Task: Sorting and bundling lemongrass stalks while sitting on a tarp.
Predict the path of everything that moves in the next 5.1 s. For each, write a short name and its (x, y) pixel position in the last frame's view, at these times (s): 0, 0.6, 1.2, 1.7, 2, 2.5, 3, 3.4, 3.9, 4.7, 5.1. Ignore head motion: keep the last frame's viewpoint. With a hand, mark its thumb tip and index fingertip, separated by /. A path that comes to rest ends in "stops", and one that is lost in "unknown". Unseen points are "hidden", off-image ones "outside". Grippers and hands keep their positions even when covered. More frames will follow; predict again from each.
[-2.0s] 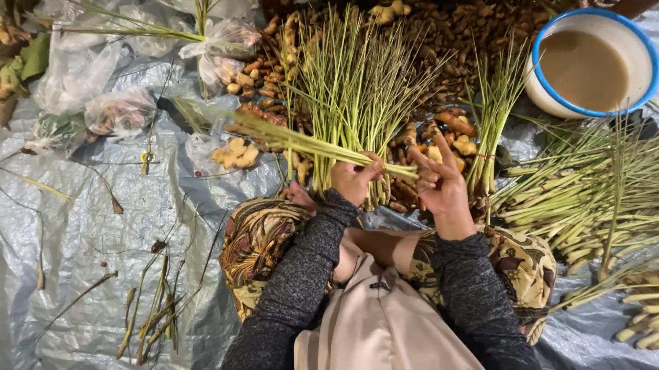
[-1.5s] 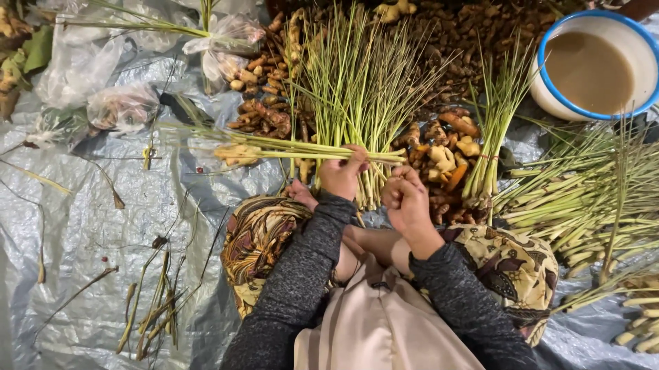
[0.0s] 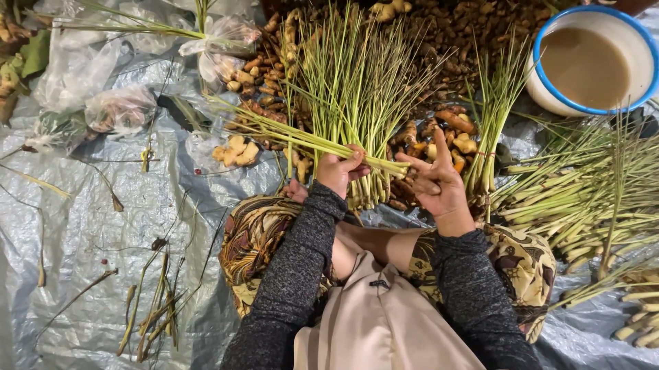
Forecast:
small bundle of lemongrass stalks: (309, 141) (306, 122) (335, 101) (351, 94) (348, 97) (353, 89) (369, 93) (503, 112) (504, 121) stops
small bundle of lemongrass stalks: hidden hidden hidden hidden hidden hidden hidden hidden hidden (372, 127) (376, 107)
left hand: (361, 155)/(358, 152) (371, 164)/(370, 161) (393, 177)/(387, 155) (396, 171)/(385, 167) (387, 154)/(381, 155) (391, 172)/(383, 162) (397, 170)/(391, 163) (384, 165)/(383, 151) (352, 148)/(351, 143) (361, 156)/(359, 157) (388, 162)/(393, 148)
right hand: (424, 176)/(439, 129) (421, 174)/(440, 133) (381, 180)/(382, 176) (380, 182)/(378, 168) (376, 184)/(371, 171) (375, 181)/(372, 172) (384, 202)/(390, 187) (468, 176)/(490, 175) (467, 173)/(498, 156) (383, 174)/(385, 165) (380, 167)/(371, 170)

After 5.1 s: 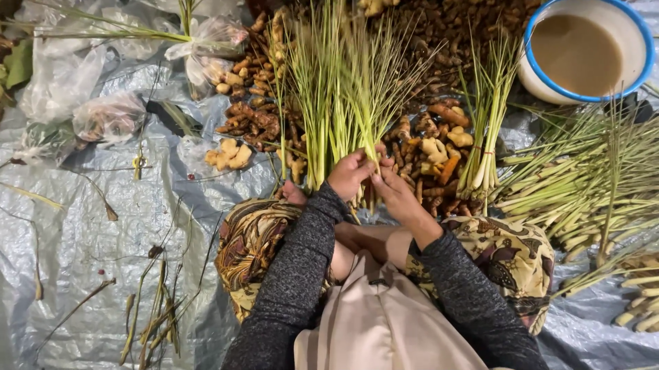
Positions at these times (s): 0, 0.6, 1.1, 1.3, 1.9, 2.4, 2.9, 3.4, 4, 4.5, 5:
small bundle of lemongrass stalks: (362, 108) (360, 103) (323, 105) (325, 105) (319, 110) (330, 111) (345, 114) (341, 111) (315, 129) (327, 123) (319, 117)
left hand: (378, 163)/(383, 149) (382, 158)/(382, 161) (342, 147)/(341, 159) (340, 157)/(332, 163) (339, 150)/(344, 146) (355, 160)/(354, 150) (362, 165)/(364, 156) (363, 154)/(367, 150) (393, 167)/(399, 166) (386, 173)/(383, 172) (383, 165)/(378, 162)
right hand: (369, 170)/(360, 172) (380, 180)/(374, 193) (337, 198)/(349, 184) (348, 197)/(357, 188) (400, 170)/(400, 155) (423, 174)/(420, 151) (437, 179)/(433, 153) (365, 187)/(368, 171) (422, 165)/(410, 176) (430, 164)/(398, 154) (380, 160)/(386, 162)

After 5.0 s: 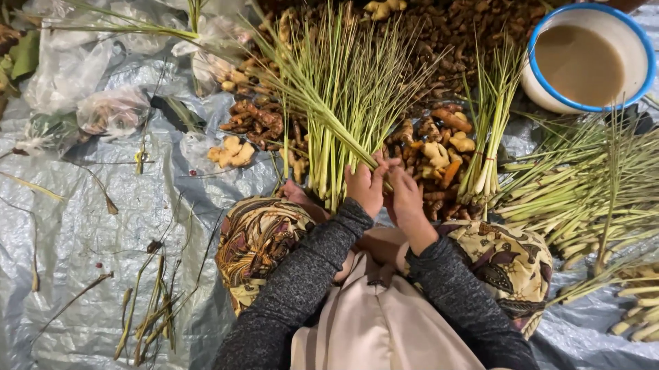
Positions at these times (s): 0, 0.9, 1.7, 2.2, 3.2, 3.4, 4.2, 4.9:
small bundle of lemongrass stalks: (324, 116) (289, 143) (316, 141) (344, 137) (311, 156) (313, 149) (308, 151) (334, 124)
left hand: (386, 165)/(381, 163) (346, 149)/(349, 152) (364, 157)/(364, 156) (394, 184)/(393, 181) (359, 154)/(360, 157) (371, 160)/(371, 160) (363, 159)/(364, 161) (386, 174)/(379, 174)
right hand: (384, 161)/(389, 163) (422, 196)/(425, 198) (431, 185)/(422, 176) (402, 184)/(404, 187) (425, 170)/(428, 149) (439, 170)/(447, 130) (421, 173)/(426, 161) (383, 195)/(379, 173)

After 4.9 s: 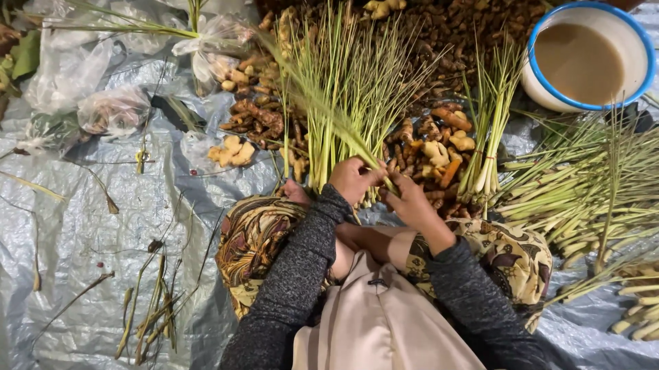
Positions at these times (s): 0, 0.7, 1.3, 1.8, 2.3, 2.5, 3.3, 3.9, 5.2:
small bundle of lemongrass stalks: (335, 121) (356, 102) (507, 107) (497, 116) (495, 129) (495, 129) hidden hidden hidden
small bundle of lemongrass stalks: hidden hidden hidden hidden hidden hidden (375, 125) (388, 122) (389, 117)
left hand: (386, 172)/(380, 173) (391, 172)/(369, 150) (366, 162)/(360, 143) (352, 161)/(355, 151) (325, 144)/(336, 137) (321, 142)/(332, 135) (371, 164)/(369, 166) (355, 166)/(355, 162) (382, 187)/(375, 187)
right hand: (383, 193)/(380, 171) (377, 180)/(371, 187) (500, 167)/(507, 159) (486, 165)/(501, 153) (358, 181)/(364, 174) (340, 189)/(365, 175) (372, 180)/(380, 179) (375, 178)/(377, 171) (385, 173)/(390, 168)

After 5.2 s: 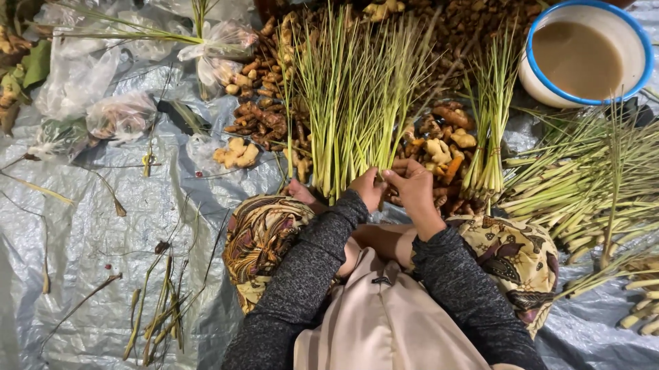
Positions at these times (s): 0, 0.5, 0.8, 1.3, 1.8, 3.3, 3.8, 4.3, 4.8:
small bundle of lemongrass stalks: (391, 115) (325, 110) (341, 108) (329, 107) (313, 133) (290, 133) (321, 132) (333, 130) (335, 131)
left hand: (386, 184)/(379, 184) (379, 156)/(377, 157) (402, 167)/(393, 148) (387, 167)/(384, 166) (380, 158)/(380, 155) (352, 146)/(353, 149) (375, 173)/(374, 169) (377, 173)/(377, 170) (379, 176)/(380, 172)
right hand: (388, 170)/(393, 165) (405, 161)/(385, 154) (408, 161)/(389, 156) (388, 158)/(378, 162) (400, 162)/(397, 166) (421, 194)/(425, 191) (419, 166)/(421, 156) (408, 165)/(411, 153) (402, 165)/(398, 159)

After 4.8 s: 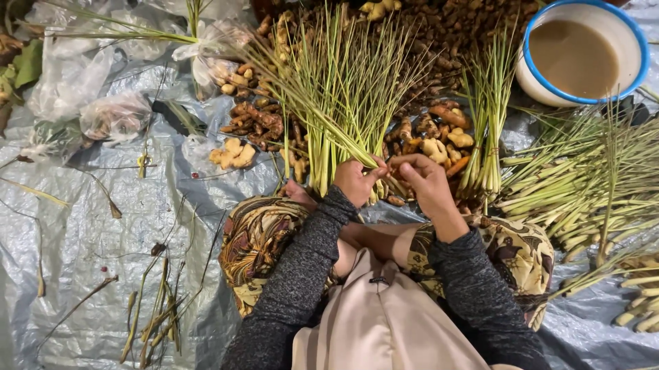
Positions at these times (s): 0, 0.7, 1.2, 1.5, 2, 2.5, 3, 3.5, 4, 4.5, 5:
small bundle of lemongrass stalks: (332, 131) (321, 130) (304, 153) (314, 164) (304, 164) (312, 157) (310, 164) (307, 150) (291, 159) (306, 153) (304, 135)
left hand: (377, 176)/(378, 172) (374, 168)/(374, 169) (372, 172)/(367, 171) (381, 178)/(375, 176) (359, 151)/(355, 154) (359, 155)/(356, 157) (388, 163)/(384, 162) (364, 163)/(360, 164) (350, 153)/(346, 154) (355, 154)/(353, 157) (371, 160)/(369, 158)
right hand: (400, 165)/(396, 159) (421, 164)/(416, 145) (402, 162)/(398, 149) (398, 169)/(403, 157) (378, 180)/(367, 181) (422, 169)/(430, 141) (402, 180)/(414, 141) (425, 166)/(427, 147) (396, 172)/(397, 178) (411, 174)/(410, 152) (419, 171)/(432, 133)

